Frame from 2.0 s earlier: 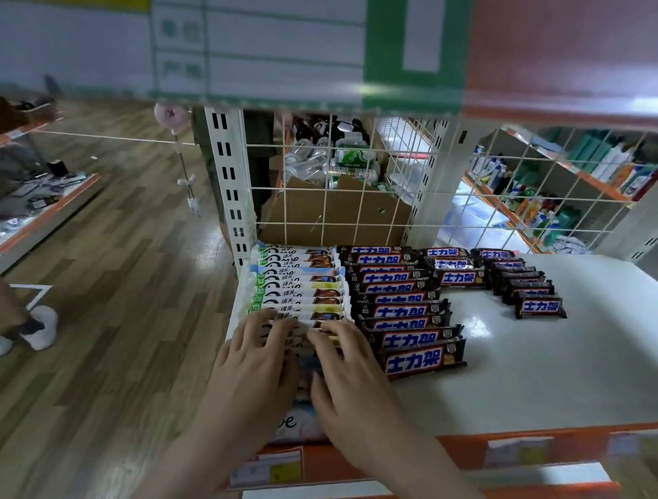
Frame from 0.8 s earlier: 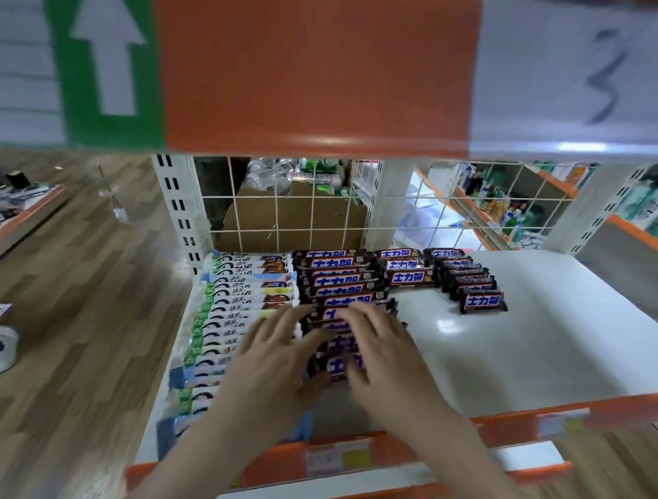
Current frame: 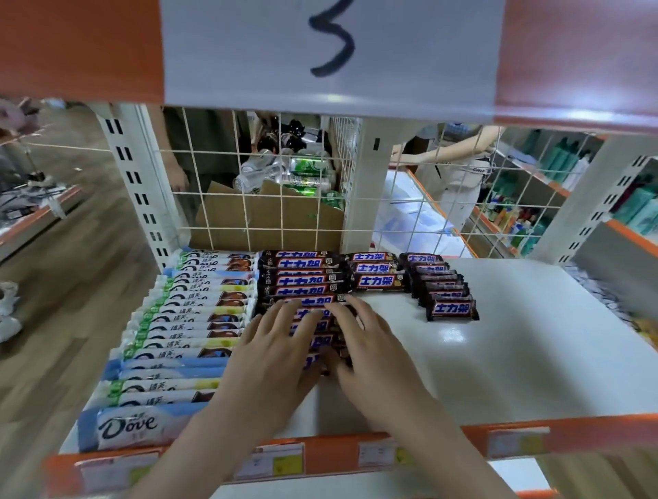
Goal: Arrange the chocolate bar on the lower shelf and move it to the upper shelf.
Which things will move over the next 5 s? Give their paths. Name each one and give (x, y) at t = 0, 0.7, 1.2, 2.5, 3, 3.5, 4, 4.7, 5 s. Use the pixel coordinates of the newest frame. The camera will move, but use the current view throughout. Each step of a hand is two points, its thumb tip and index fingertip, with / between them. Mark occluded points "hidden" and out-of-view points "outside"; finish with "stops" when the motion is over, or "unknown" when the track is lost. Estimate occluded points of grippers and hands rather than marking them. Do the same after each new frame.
left hand: (325, 352)/(324, 300) (316, 320)/(316, 284) (317, 317)/(314, 286) (311, 287)/(312, 263) (307, 268)/(306, 251) (308, 272)/(307, 251) (380, 300)/(376, 272) (387, 284)/(382, 257) (378, 282)/(375, 260)
right hand: (324, 345)/(323, 297) (326, 326)/(321, 279) (327, 329)/(316, 284) (319, 288)/(314, 263) (317, 271)/(314, 251) (325, 275)/(322, 253) (396, 294)/(391, 270) (392, 286)/(384, 258) (386, 282)/(380, 258)

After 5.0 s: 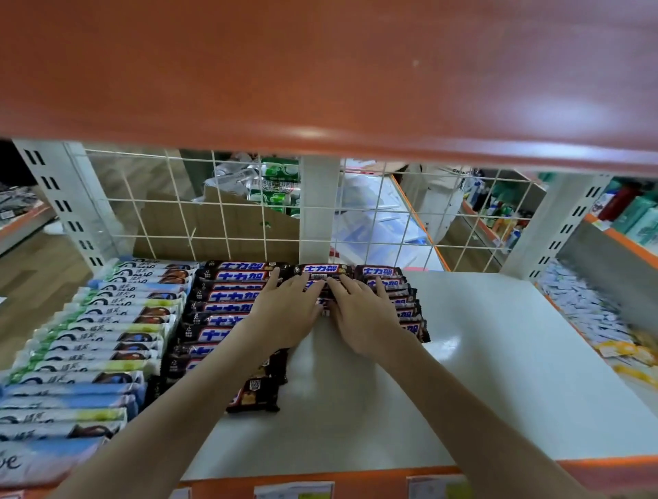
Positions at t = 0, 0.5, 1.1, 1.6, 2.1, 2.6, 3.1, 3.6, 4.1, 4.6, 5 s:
small Snickers bar: (412, 330) (412, 330) (412, 330) (413, 333) (413, 337) (407, 345) (421, 345) (429, 354) (436, 363) stops
small Snickers bar: hidden hidden hidden hidden (416, 323) (409, 329) (413, 328) (414, 334) (413, 335) (414, 341) (414, 341)
left hand: (321, 297)/(323, 273) (321, 285)/(322, 264) (335, 301)/(331, 269) (406, 335)/(421, 304) (403, 341)/(410, 305) (405, 349)/(406, 315) (397, 321)/(392, 296) (395, 314)/(392, 305) (395, 314)/(390, 283) (396, 313)/(387, 290) (393, 300)/(386, 272)
right hand: (330, 298)/(327, 271) (334, 282)/(329, 261) (379, 283)/(372, 265) (409, 328)/(404, 307) (409, 335)/(401, 304) (406, 332)/(399, 310) (412, 307)/(397, 289) (409, 312)/(399, 303) (406, 302)/(395, 284) (406, 301)/(397, 286) (404, 294)/(395, 268)

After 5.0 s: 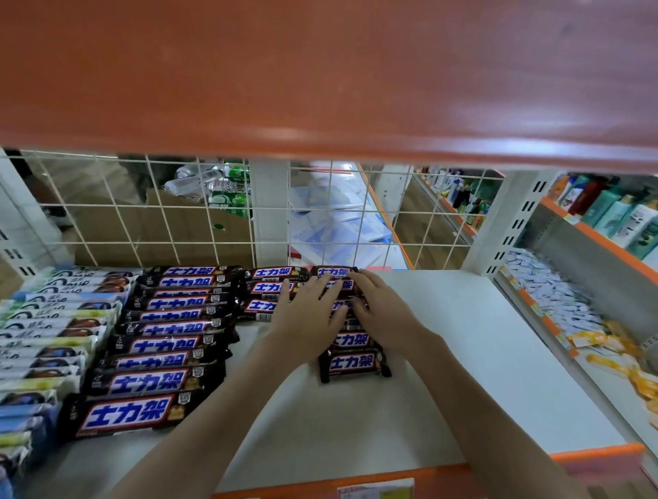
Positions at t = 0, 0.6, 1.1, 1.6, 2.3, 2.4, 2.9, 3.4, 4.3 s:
small Snickers bar: (353, 362) (353, 362) (353, 362) (353, 362) (353, 362) (353, 362) (351, 376) (350, 375) (344, 377)
left hand: (342, 301)/(338, 272) (338, 290)/(335, 265) (333, 291)/(330, 266) (345, 332)/(334, 292) (352, 371)/(344, 319) (354, 371)/(346, 319) (347, 392)/(340, 330) (339, 385)/(341, 334) (273, 308)/(286, 287)
right hand: (355, 294)/(347, 268) (354, 284)/(351, 262) (346, 289)/(342, 269) (355, 330)/(357, 295) (360, 347)/(357, 308) (357, 345)/(353, 309) (355, 390)/(345, 330) (367, 385)/(354, 338) (297, 336)/(290, 306)

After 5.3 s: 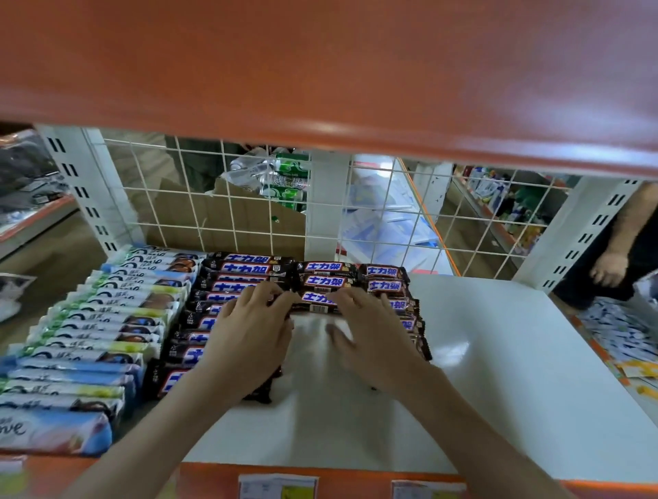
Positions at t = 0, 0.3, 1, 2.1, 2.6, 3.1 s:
left hand: (294, 315)/(302, 287) (235, 386)/(245, 325) (207, 412)/(226, 364) (228, 324)/(241, 306) (232, 317)/(244, 292) (231, 308)/(244, 283)
right hand: (326, 321)/(323, 292) (254, 386)/(246, 336) (253, 389)/(244, 344) (258, 320)/(258, 298) (248, 307)/(249, 282) (241, 314)/(237, 281)

